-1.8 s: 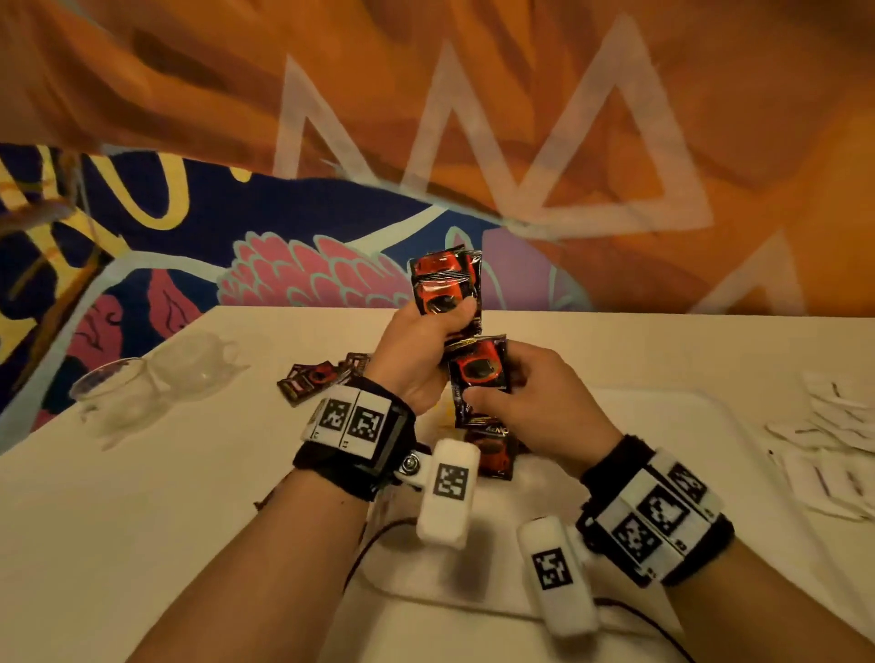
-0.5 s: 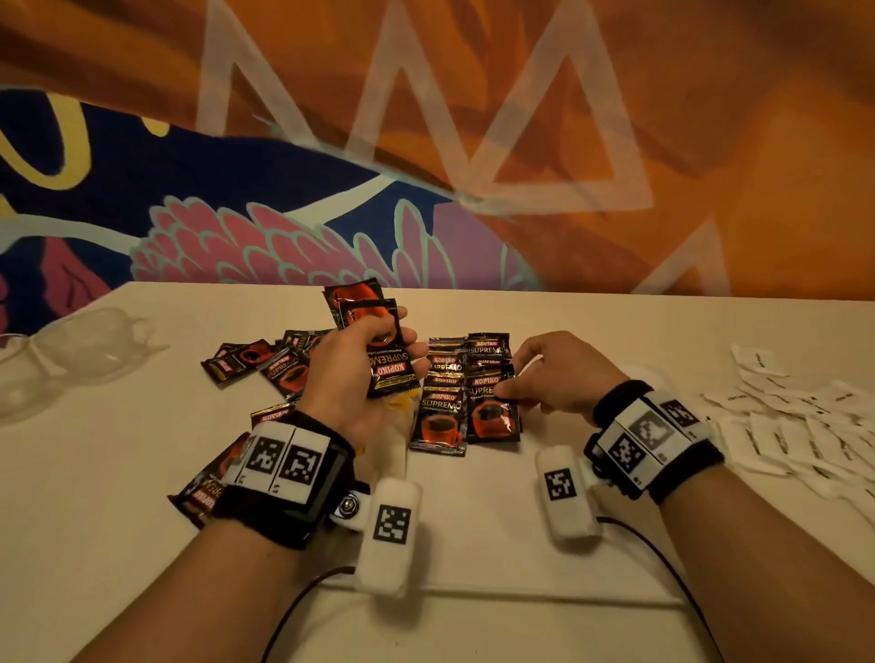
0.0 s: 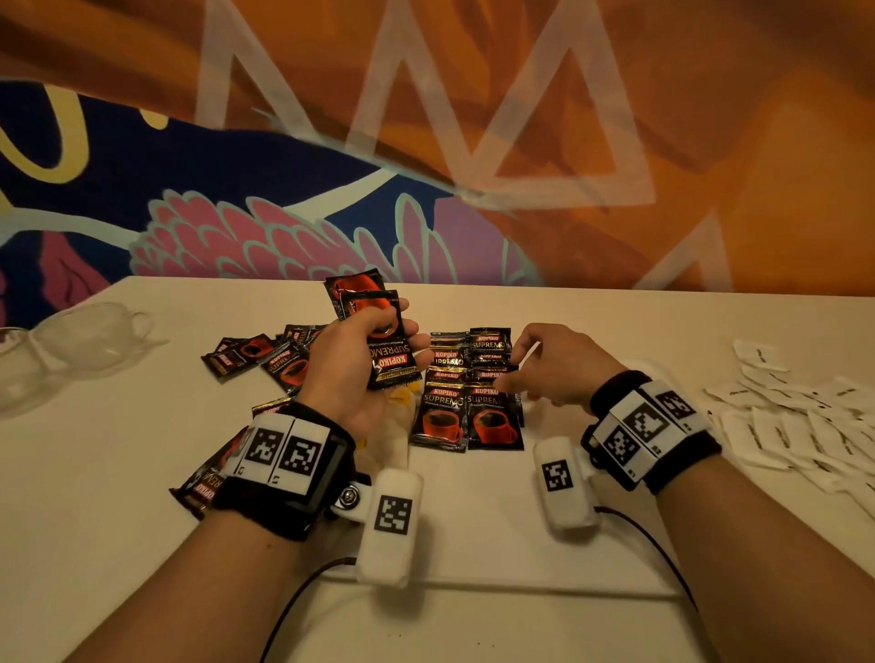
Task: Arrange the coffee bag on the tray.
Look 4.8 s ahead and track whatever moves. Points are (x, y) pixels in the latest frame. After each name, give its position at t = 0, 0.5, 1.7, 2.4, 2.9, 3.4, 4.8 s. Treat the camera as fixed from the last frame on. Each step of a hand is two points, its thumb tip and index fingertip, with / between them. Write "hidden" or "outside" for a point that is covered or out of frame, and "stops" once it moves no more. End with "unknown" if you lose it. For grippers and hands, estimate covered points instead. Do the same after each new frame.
black and red coffee sachet: (381, 338) (442, 335) (437, 325) (439, 439) (440, 449) stops
black and red coffee sachet: (353, 288) (392, 309) (378, 296) (345, 313) (382, 304) (441, 292) (497, 439)
black and red coffee sachet: hidden hidden hidden hidden (350, 297) (374, 302) (371, 312)
left hand: (395, 312)/(410, 304) (448, 320)/(454, 318) (432, 308)/(434, 299) (354, 299)/(377, 301) (393, 306)/(402, 299) (407, 286)/(415, 291) (374, 306)/(396, 305)
right hand: (490, 381)/(511, 364) (446, 350)/(462, 331) (466, 311)/(478, 289) (453, 403)/(461, 389) (438, 324)/(458, 331) (455, 321)/(458, 308) (495, 424)/(518, 392)

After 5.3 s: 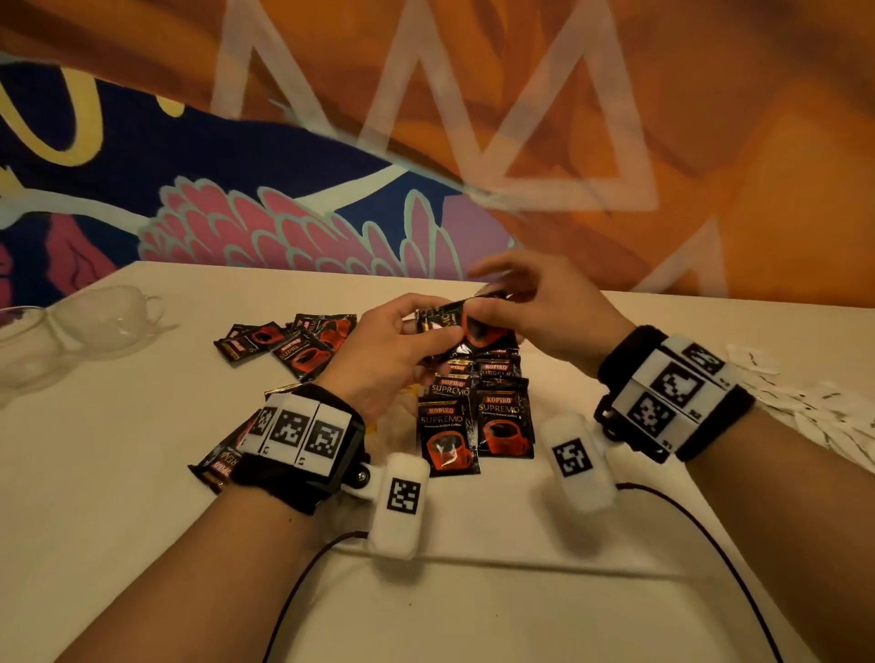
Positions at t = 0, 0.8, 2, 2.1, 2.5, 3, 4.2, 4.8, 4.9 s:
black and red coffee sachet: (468, 324) (454, 451) (451, 472) stops
left hand: (457, 329)/(455, 310) (378, 277)/(379, 276) (301, 430)/(302, 362) (272, 500)/(301, 386) (270, 474)/(289, 403) (278, 436)/(290, 410) (319, 348)/(328, 326) (437, 320)/(451, 292) (453, 328)/(465, 285)
right hand: (463, 305)/(466, 281) (469, 444)/(482, 436) (409, 332)/(428, 322) (405, 338)/(426, 328) (413, 356)/(434, 349) (410, 369)/(430, 358) (423, 349)/(437, 342) (439, 292)/(426, 304) (450, 300)/(442, 294)

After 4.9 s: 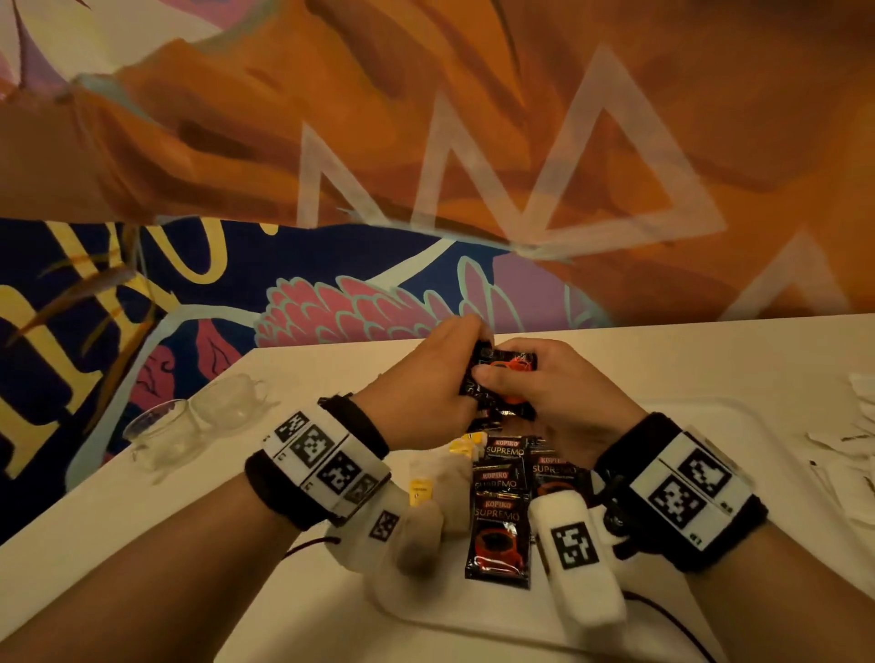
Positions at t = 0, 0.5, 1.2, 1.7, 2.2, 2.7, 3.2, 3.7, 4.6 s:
black and red coffee sachet: (505, 377) (530, 336) (527, 328) (532, 374) (549, 518) (545, 508) (545, 508) (545, 508) hidden
black and red coffee sachet: hidden (474, 328) (463, 350) (461, 373) (429, 386) (448, 385) (502, 380) (518, 378) (556, 539)
left hand: (484, 396)/(490, 355) (502, 346)/(506, 271) (480, 335)/(492, 316) (487, 353)/(495, 347) (436, 368)/(458, 355) (458, 371)/(469, 359) (471, 346)/(491, 365) (494, 369)/(495, 364) (446, 360)/(461, 359)
right hand: (474, 372)/(467, 367) (498, 332)/(501, 326) (530, 328)/(541, 321) (547, 373)/(558, 371) (567, 512)/(578, 496) (551, 469)/(582, 470) (513, 396)/(510, 381) (530, 378)/(532, 364) (558, 518)/(573, 484)

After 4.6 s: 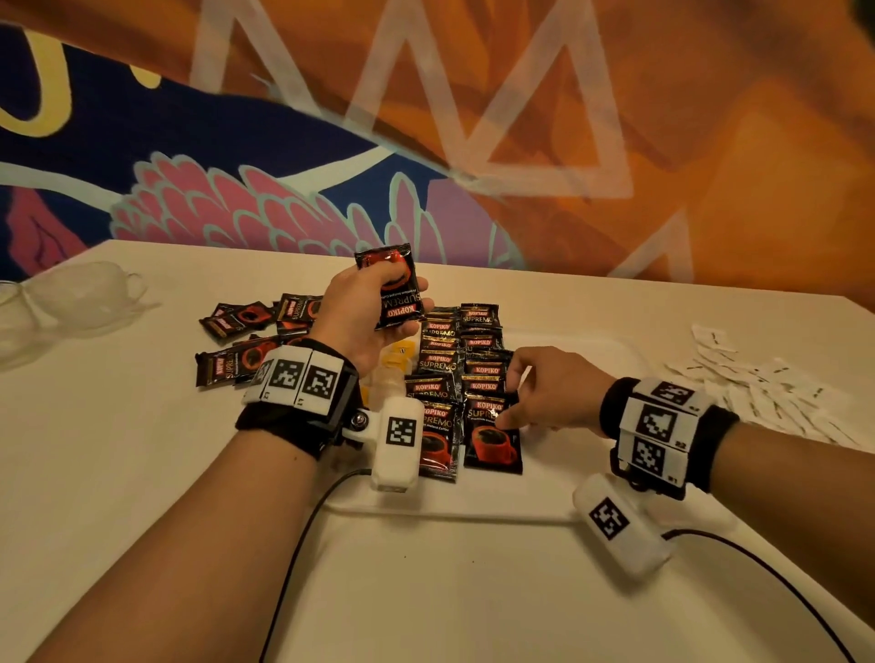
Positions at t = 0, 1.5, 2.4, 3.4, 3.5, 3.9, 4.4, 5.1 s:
black and red coffee sachet: (492, 435) (485, 419) stops
black and red coffee sachet: (390, 284) hidden (437, 321) (423, 423) stops
black and red coffee sachet: hidden hidden hidden hidden hidden hidden (272, 346) (278, 324)
left hand: (401, 264)/(413, 267) (434, 415)/(434, 360) (427, 331)/(434, 313) (422, 379)/(421, 378) (424, 380)/(424, 383) (379, 330)/(376, 322) (265, 374)/(284, 327) (276, 355)/(284, 334)
right hand: (491, 420)/(505, 392) (491, 404)/(503, 363) (473, 319)/(478, 294) (460, 369)/(476, 377) (467, 378)/(485, 383) (483, 391)/(499, 393) (460, 374)/(474, 370) (451, 352)/(458, 356)

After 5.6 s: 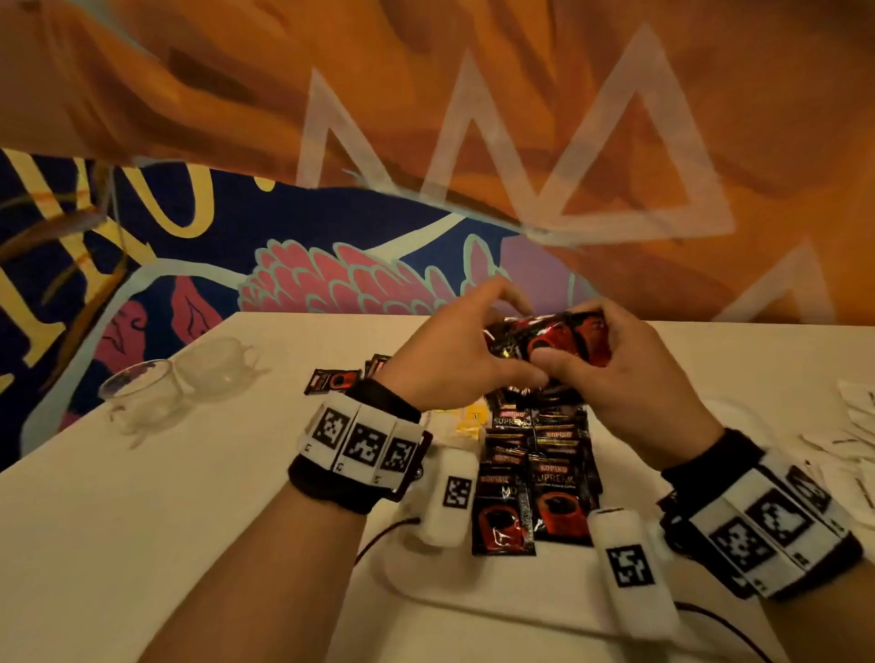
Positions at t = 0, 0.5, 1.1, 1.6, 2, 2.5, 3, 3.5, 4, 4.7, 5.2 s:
black and red coffee sachet: (544, 342) (539, 322) (558, 334) (603, 499) (564, 540) (571, 541) (571, 541) (571, 541) (571, 541) (571, 541) hidden
black and red coffee sachet: hidden hidden (500, 349) (419, 352) (420, 375) (452, 376) (494, 369) (483, 464) (501, 555) stops
black and red coffee sachet: hidden hidden hidden hidden hidden (418, 357) (439, 372) (472, 405) (503, 437) (560, 498) (578, 566)
left hand: (547, 373)/(533, 315) (535, 332)/(552, 321) (521, 350)/(528, 340) (421, 346)/(430, 335) (427, 368)/(435, 360) (458, 372)/(457, 359) (472, 360)/(481, 343) (498, 486)/(484, 475) (509, 423)/(521, 414) (540, 465)/(524, 436) (514, 554)/(527, 496)
right hand: (528, 350)/(549, 326) (549, 332)/(560, 324) (563, 352)/(575, 308) (591, 472)/(587, 461) (552, 520)/(547, 492) (520, 413)/(538, 395) (518, 354)/(542, 355) (549, 484)/(581, 483) (537, 432)/(549, 432) (569, 488)/(584, 467) (576, 540)/(580, 507)

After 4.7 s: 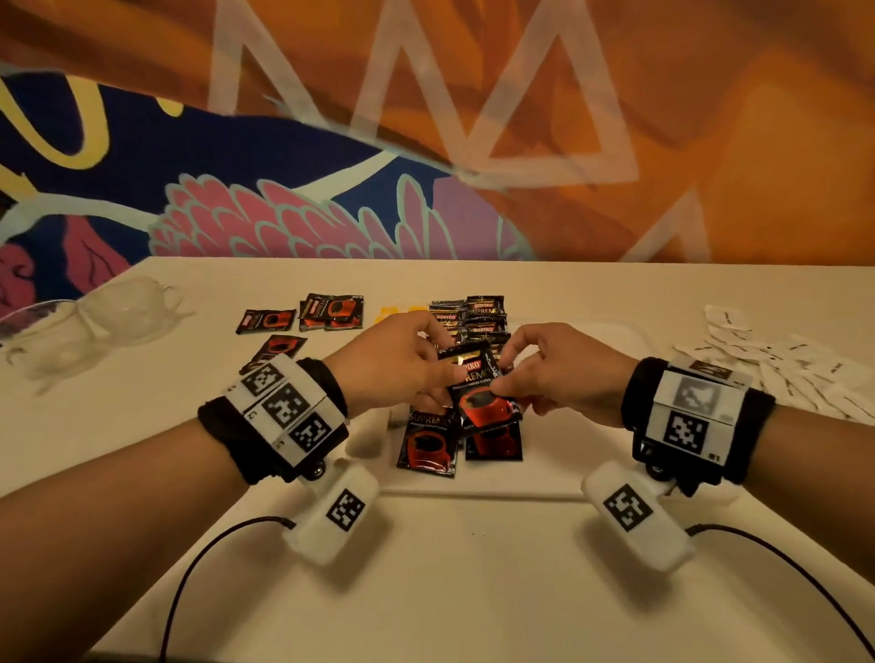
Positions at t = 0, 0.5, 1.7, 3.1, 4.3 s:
black and red coffee sachet: (480, 390) (494, 443) (489, 436) (498, 436) (498, 436)
bunch of black and red coffee sachets: (331, 312) (331, 312) (331, 312) (331, 312) (415, 254)
left hand: (465, 369)/(451, 347) (443, 446)/(455, 401) (435, 439)/(444, 388) (279, 359)/(255, 328) (423, 280)/(423, 234)
right hand: (489, 388)/(502, 369) (494, 428)/(498, 403) (509, 437)/(515, 385) (451, 347)/(456, 320) (436, 245)/(448, 242)

